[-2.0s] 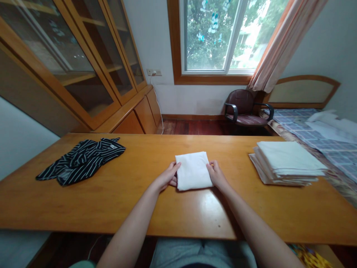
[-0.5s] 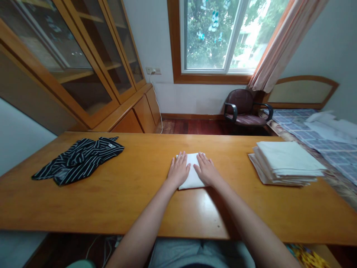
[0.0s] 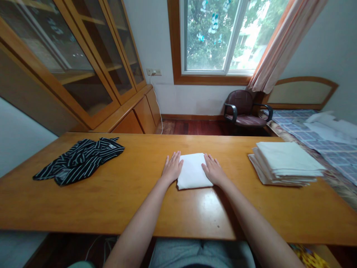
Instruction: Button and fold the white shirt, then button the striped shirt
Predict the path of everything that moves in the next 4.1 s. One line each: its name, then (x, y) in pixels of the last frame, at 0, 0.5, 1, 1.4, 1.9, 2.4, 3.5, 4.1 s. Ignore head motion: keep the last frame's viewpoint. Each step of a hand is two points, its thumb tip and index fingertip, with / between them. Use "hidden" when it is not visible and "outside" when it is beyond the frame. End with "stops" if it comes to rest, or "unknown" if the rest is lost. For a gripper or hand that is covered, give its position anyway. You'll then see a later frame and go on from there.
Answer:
left hand: (182, 161)/(181, 152) (174, 158)/(175, 155) (171, 161)/(173, 155) (173, 163)/(176, 157) (175, 164)/(177, 158) (181, 170)/(183, 160) (178, 174)/(176, 166) (171, 169)/(171, 165)
right hand: (203, 164)/(204, 155) (210, 164)/(208, 159) (213, 165)/(209, 160) (213, 165)/(208, 161) (212, 165)/(208, 162) (210, 166)/(207, 157) (208, 166)/(207, 159) (207, 167)/(207, 163)

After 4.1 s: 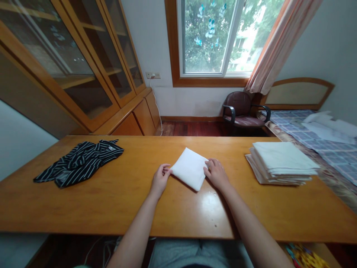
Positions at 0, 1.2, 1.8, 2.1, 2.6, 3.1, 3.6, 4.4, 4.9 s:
left hand: (170, 170)/(170, 166) (183, 163)/(181, 156) (173, 166)/(172, 158) (174, 166)/(171, 157) (182, 168)/(169, 157) (176, 168)/(173, 159) (176, 167)/(176, 162) (181, 171)/(177, 160) (179, 168)/(177, 161)
right hand: (205, 168)/(205, 163) (190, 166)/(192, 156) (205, 163)/(202, 159) (204, 165)/(201, 160) (203, 167)/(199, 159) unknown

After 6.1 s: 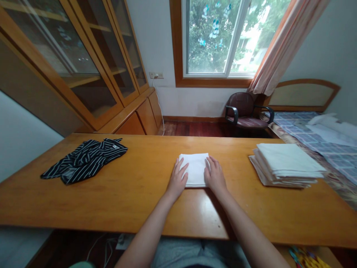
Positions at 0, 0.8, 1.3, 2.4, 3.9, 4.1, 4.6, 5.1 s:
folded white shirt: (195, 170) (194, 170) (194, 174) (192, 168) (292, 152) (293, 153) stops
left hand: (189, 174)/(189, 164) (186, 165)/(183, 156) (185, 169)/(177, 158) (180, 167)/(174, 159) (181, 169)/(179, 162) stops
right hand: (206, 168)/(205, 158) (203, 165)/(206, 156) (207, 169)/(205, 161) (200, 175)/(197, 168) (303, 159)/(307, 157) (302, 163)/(304, 159) (303, 166)/(332, 169) (289, 169)/(308, 162)

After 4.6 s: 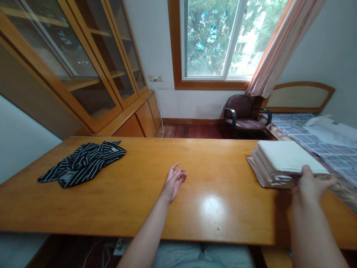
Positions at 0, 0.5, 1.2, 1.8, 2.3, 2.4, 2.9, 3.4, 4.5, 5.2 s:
black striped shirt: (85, 163) (85, 163) (85, 163) (86, 162) (124, 167) (136, 168) (175, 178) (177, 177) (185, 193) (190, 179)
left hand: (180, 171)/(178, 165) (181, 171)/(179, 165) (143, 162)/(145, 158) (112, 166)/(106, 163) (149, 170)/(150, 169) (162, 176)/(162, 173) (172, 178)/(172, 171) (170, 177)/(172, 172) (176, 177)/(179, 170) (147, 163)/(146, 162)
right hand: (300, 167)/(328, 170) (286, 170)/(304, 163) (216, 175)/(213, 174) (215, 176)/(211, 176) (215, 176)/(210, 176) (215, 176)/(210, 176) (208, 181)/(206, 170) (211, 177)/(207, 172) (204, 185)/(204, 171) (226, 162)/(230, 157)

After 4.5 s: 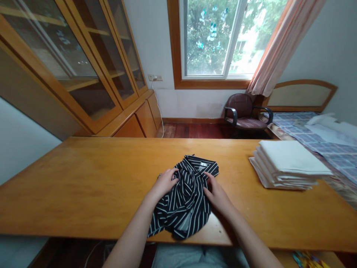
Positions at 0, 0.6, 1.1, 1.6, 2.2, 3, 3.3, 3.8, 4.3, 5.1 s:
black striped shirt: (185, 196) (190, 182) (186, 182) (183, 184) (180, 184) (177, 181) (178, 182) (176, 181) (173, 181) (184, 186)
left hand: (177, 179)/(179, 171) (147, 164)/(145, 163) (157, 165)/(160, 163) (180, 169)/(181, 163) (175, 169)/(177, 164) (167, 167)/(166, 162) (168, 170)/(167, 163) (162, 171)/(160, 164) (158, 172)/(157, 164) (172, 179)/(171, 170)
right hand: (205, 187)/(205, 172) (227, 163)/(231, 158) (212, 176)/(213, 166) (213, 174)/(208, 168) (204, 178)/(205, 161) (249, 165)/(246, 156) (227, 171)/(222, 164) (224, 172)/(224, 165) (232, 174)/(228, 168) (203, 180)/(201, 169)

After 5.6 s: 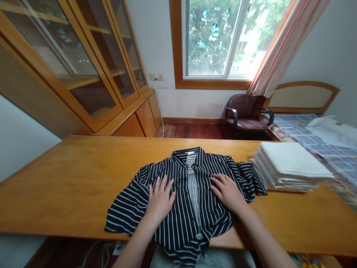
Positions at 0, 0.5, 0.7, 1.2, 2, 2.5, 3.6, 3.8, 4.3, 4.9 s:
left hand: (174, 192)/(173, 180) (182, 165)/(185, 164) (182, 156)/(185, 154) (179, 156)/(183, 154) (186, 165)/(187, 165) stops
right hand: (212, 186)/(210, 179) (199, 165)/(195, 163) (196, 161)/(192, 159) (199, 163)/(194, 161) (197, 166)/(195, 164) (196, 168)/(197, 165) (195, 167)/(195, 166) (195, 166)/(195, 165) (195, 167)/(196, 164) (202, 167)/(197, 162)

